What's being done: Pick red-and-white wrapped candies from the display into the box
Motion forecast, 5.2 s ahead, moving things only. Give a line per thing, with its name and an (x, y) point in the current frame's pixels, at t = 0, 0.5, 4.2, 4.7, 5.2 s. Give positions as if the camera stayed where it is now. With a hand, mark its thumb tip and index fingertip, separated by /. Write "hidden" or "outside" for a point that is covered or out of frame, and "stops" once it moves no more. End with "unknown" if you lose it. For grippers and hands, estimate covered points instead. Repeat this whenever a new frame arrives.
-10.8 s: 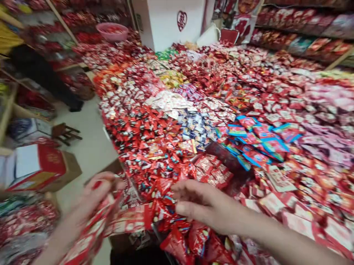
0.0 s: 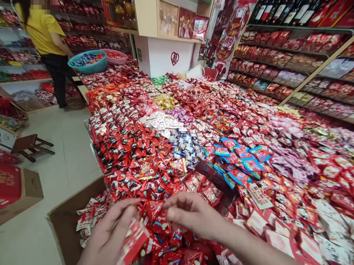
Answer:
red-and-white wrapped candy packets: (132, 241) (140, 237) outside outside outside
left hand: (131, 211)/(135, 205) (137, 208)/(146, 220) (131, 219)/(131, 213) outside outside
right hand: (165, 211)/(166, 213) (144, 230)/(150, 224) outside outside outside

